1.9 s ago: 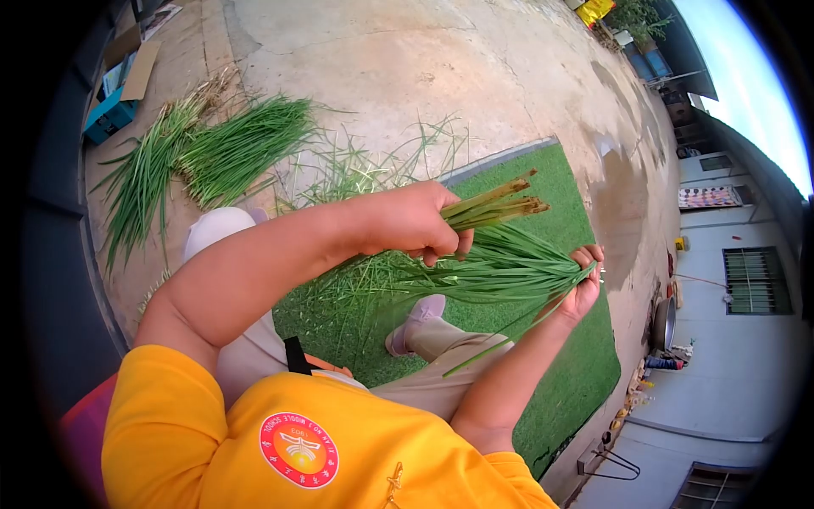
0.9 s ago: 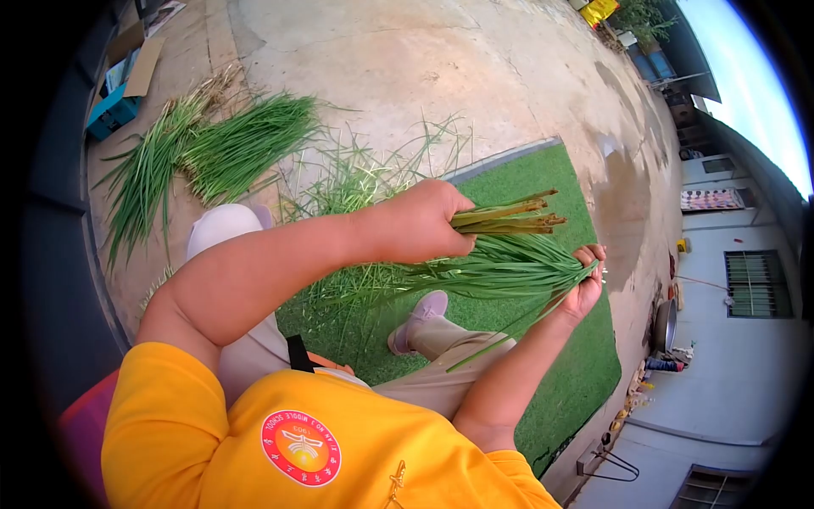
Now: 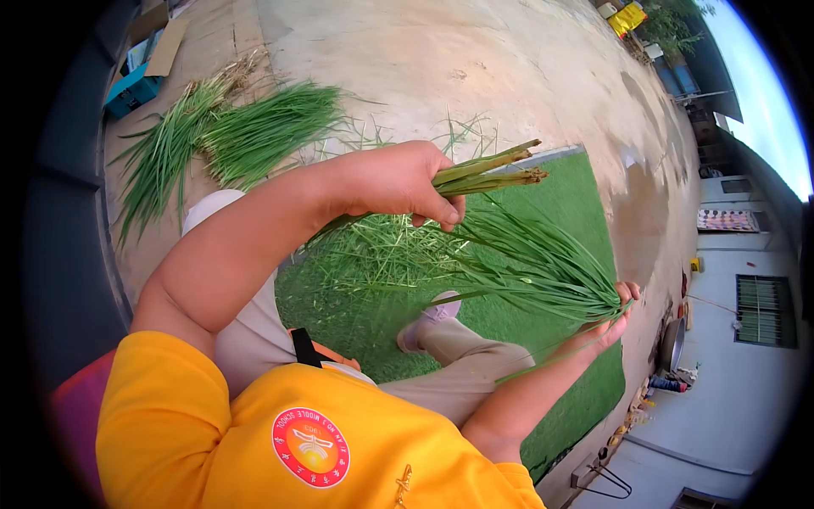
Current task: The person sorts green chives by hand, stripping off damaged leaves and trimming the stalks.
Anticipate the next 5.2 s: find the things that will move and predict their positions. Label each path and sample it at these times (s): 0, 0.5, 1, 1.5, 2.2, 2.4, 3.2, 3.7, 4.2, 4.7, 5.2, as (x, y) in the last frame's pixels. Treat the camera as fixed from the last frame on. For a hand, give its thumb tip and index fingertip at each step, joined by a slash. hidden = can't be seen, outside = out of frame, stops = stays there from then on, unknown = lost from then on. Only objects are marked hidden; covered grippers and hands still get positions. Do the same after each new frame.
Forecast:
bunch of chives with brown root ends: (443, 183) (456, 249) (468, 289) (363, 113) (432, 276) (461, 317) (435, 241) (431, 236) (471, 231) (411, 182) (453, 215)
bunch of green chives with pale ends: (549, 270) (557, 280) (548, 268) (559, 256) (546, 228) (538, 222) (560, 247) (554, 265) (552, 268) stops
left hand: (455, 225)/(455, 221) (484, 280)/(478, 287) (460, 309)/(466, 310) (390, 131)/(386, 120) (467, 294)/(465, 288) (504, 330)/(498, 331) (469, 262)/(468, 258) (464, 262)/(466, 254) (506, 252)/(500, 251) (459, 176)/(451, 183) (479, 244)/(484, 232)
right hand: (634, 294)/(636, 298) (632, 297)/(637, 298) (628, 280)/(629, 281) (628, 290)/(631, 300) (625, 269)/(627, 276) (620, 261)/(621, 266) (632, 285)/(632, 290) (633, 288)/(635, 295) (632, 284)/(633, 289) (638, 296)/(637, 303) (637, 294)/(637, 299)

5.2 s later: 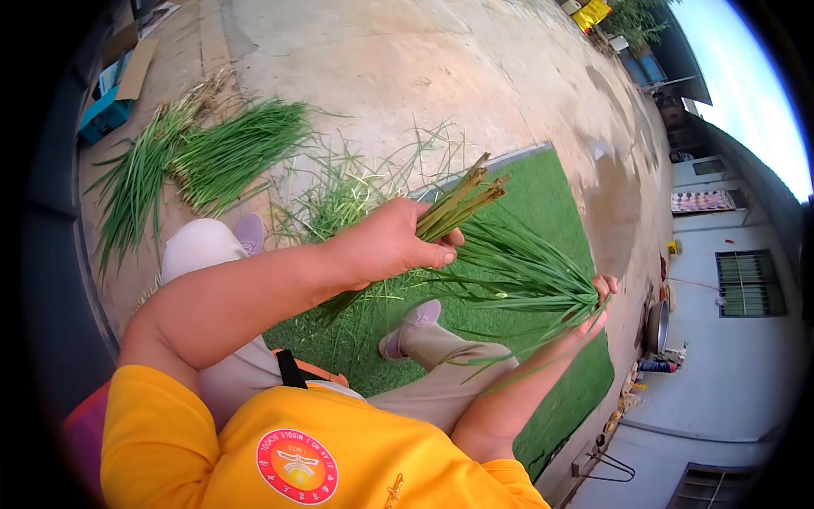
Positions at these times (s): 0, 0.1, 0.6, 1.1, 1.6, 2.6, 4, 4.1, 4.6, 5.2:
bunch of chives with brown root ends: (425, 229) (434, 236) (437, 223) (363, 175) (422, 237) (334, 134) (422, 249) (408, 239) (413, 225) (421, 248)
bunch of green chives with pale ends: (524, 274) (524, 273) (525, 281) (528, 297) (521, 296) (535, 299) (522, 307) (524, 307) (528, 302) (523, 296)
left hand: (452, 255)/(456, 243) (460, 262)/(464, 250) (448, 246)/(443, 246) (404, 190)/(402, 185) (430, 266)/(433, 255) (368, 149)/(366, 141) (426, 274)/(418, 270) (406, 251)/(397, 243) (424, 255)/(425, 238) (430, 273)/(428, 269)
right hand: (614, 286)/(614, 291) (612, 283)/(612, 287) (613, 284)/(613, 287) (631, 299)/(633, 304) (628, 287)/(631, 290) (631, 311)/(629, 322) (629, 293)/(632, 300) (631, 296)/(633, 305) (628, 290)/(629, 303) (623, 284)/(626, 292)

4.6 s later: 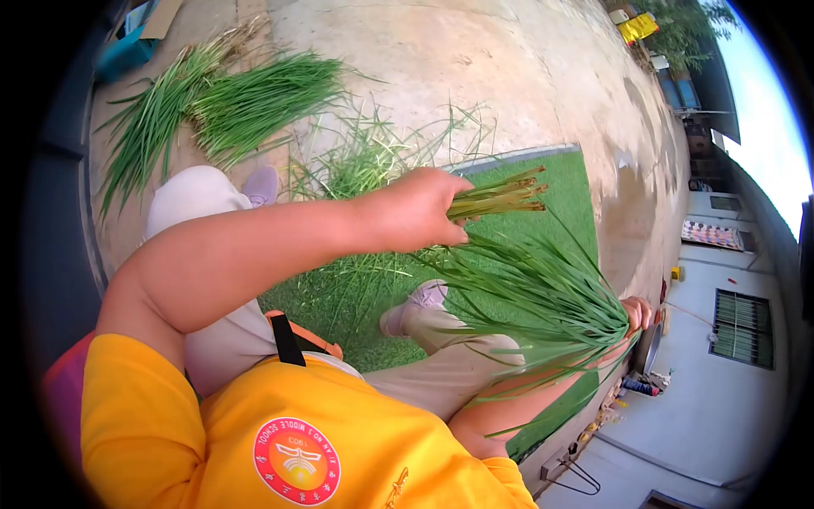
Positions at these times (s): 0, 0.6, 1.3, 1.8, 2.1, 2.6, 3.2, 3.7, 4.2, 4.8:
bunch of chives with brown root ends: (455, 206) (460, 233) (355, 124) (423, 202) (454, 225) (469, 230) (367, 120) (388, 121) (440, 203) (408, 168)
bunch of green chives with pale ends: (549, 305) (544, 297) (548, 320) (538, 341) (542, 340) (541, 337) (552, 287) (547, 276) (469, 254) (457, 254)
left hand: (462, 241)/(464, 222) (467, 262)/(464, 256) (410, 117)/(425, 116) (460, 233)/(456, 228) (479, 264)/(484, 254) (465, 255)/(461, 250) (445, 80)/(435, 87) (443, 123)/(447, 117) (498, 224)/(497, 209) (476, 172)/(477, 166)
right hand: (648, 313)/(646, 326) (643, 305)/(645, 313) (651, 330)/(651, 337) (665, 340)/(664, 343) (664, 335)/(664, 340) (659, 335)/(657, 340) (624, 321)/(623, 330) (625, 306)/(625, 312) (557, 225)/(550, 213) (536, 211)/(525, 206)

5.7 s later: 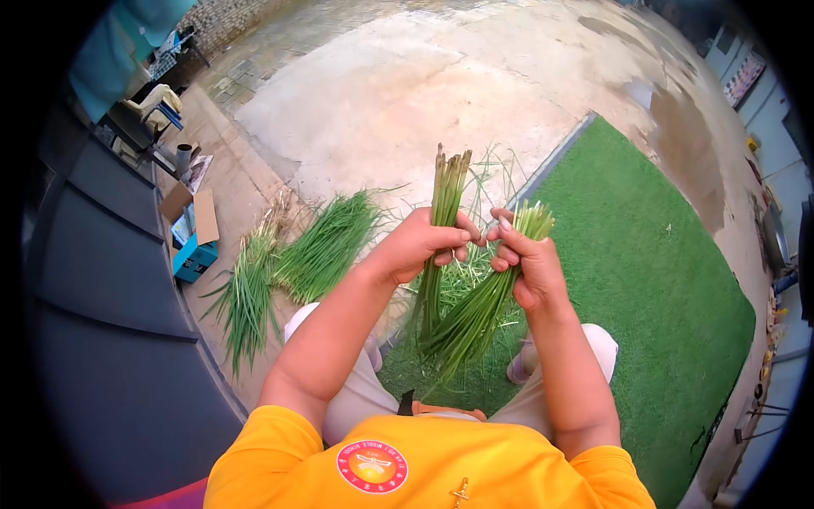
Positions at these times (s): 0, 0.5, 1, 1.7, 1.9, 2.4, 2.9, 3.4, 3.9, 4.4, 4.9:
bunch of chives with brown root ends: (439, 244) (446, 272) (443, 249) (420, 236) (436, 242) (461, 271) (449, 265) (438, 250) (421, 252) (444, 276) (443, 257)
bunch of green chives with pale ends: (491, 290) (528, 264) (537, 269) (540, 259) (513, 266) (538, 245) (548, 255) (579, 240) (590, 245) (530, 264) (527, 263)
left hand: (468, 235)/(476, 234) (478, 246)/(488, 247) (469, 234)/(472, 231) (455, 237)/(449, 228) (469, 248)/(465, 242) (484, 239)/(490, 242) (472, 234)/(475, 236) (467, 249)/(469, 245) (439, 253)/(445, 254) (475, 263)/(489, 262) (474, 250)/(475, 253)
right hand: (501, 223)/(493, 213) (515, 219)/(519, 219) (513, 234)/(518, 236) (516, 216)/(519, 217) (500, 217)/(504, 220) (564, 187)/(560, 193) (544, 195)/(539, 194) (626, 189)/(615, 189) (666, 210)/(654, 207) (543, 201)/(538, 203) (536, 205)/(537, 204)

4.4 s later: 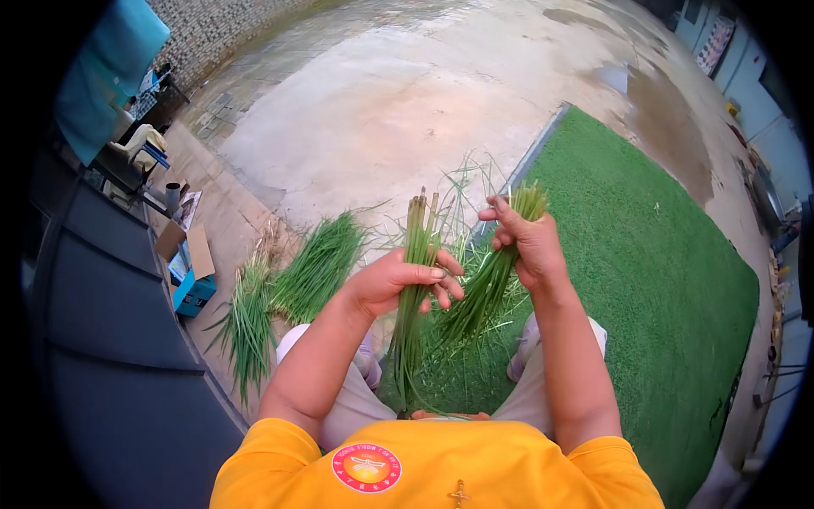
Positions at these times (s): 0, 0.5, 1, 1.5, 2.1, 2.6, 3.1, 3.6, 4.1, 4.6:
bunch of chives with brown root ends: (412, 286) (411, 268) (406, 285) (393, 268) (413, 297) (434, 294) (412, 281) (396, 271) (431, 266) (428, 266)
bunch of green chives with pale ends: (496, 265) (495, 264) (512, 263) (556, 232) (547, 239) (494, 263) (516, 249) (499, 270) (486, 278) (496, 278)
left hand: (439, 270)/(456, 268) (439, 258)/(442, 261) (424, 248)/(429, 253) (421, 257)/(425, 259) (438, 267)/(460, 267) (464, 274)/(474, 277) (444, 267)/(449, 273) (423, 247)/(432, 252) (472, 270)/(463, 260) (463, 262)/(462, 264)
right hand: (499, 201)/(497, 203) (497, 206)/(498, 205) (498, 202)/(500, 209) (588, 173)/(583, 178) (559, 188)/(553, 188) (471, 226)/(472, 223) (553, 184)/(549, 184) (497, 210)/(497, 211) (479, 224)/(485, 225) (466, 251)/(470, 248)

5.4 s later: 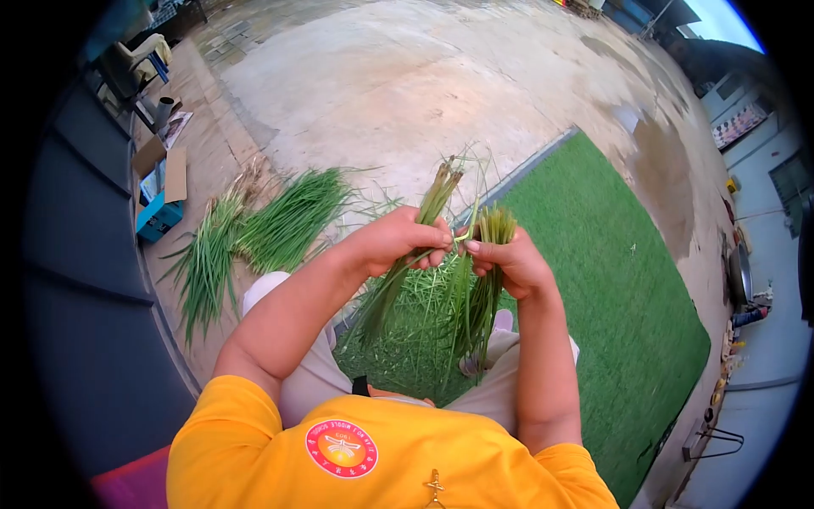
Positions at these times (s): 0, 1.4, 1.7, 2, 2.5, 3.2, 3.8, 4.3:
bunch of chives with brown root ends: (410, 248) (382, 223) (354, 204) (377, 186) (419, 209) (411, 223) (392, 250) (365, 258)
bunch of green chives with pale ends: (488, 280) (485, 283) (488, 282) (483, 274) (463, 281) (475, 262) (517, 258) (537, 262)
left hand: (448, 235)/(445, 242) (423, 205)/(425, 215) (393, 170)/(397, 175) (412, 177)/(413, 170) (455, 203)/(445, 208) (455, 209)/(460, 202) (436, 250)/(441, 256) (403, 262)/(410, 266)
right hand: (469, 245)/(472, 236) (464, 253)/(465, 239) (470, 248)/(471, 235) (473, 234)/(468, 230) (451, 239)/(447, 238) (503, 203)/(498, 194) (584, 202)/(578, 196) (616, 219)/(610, 213)

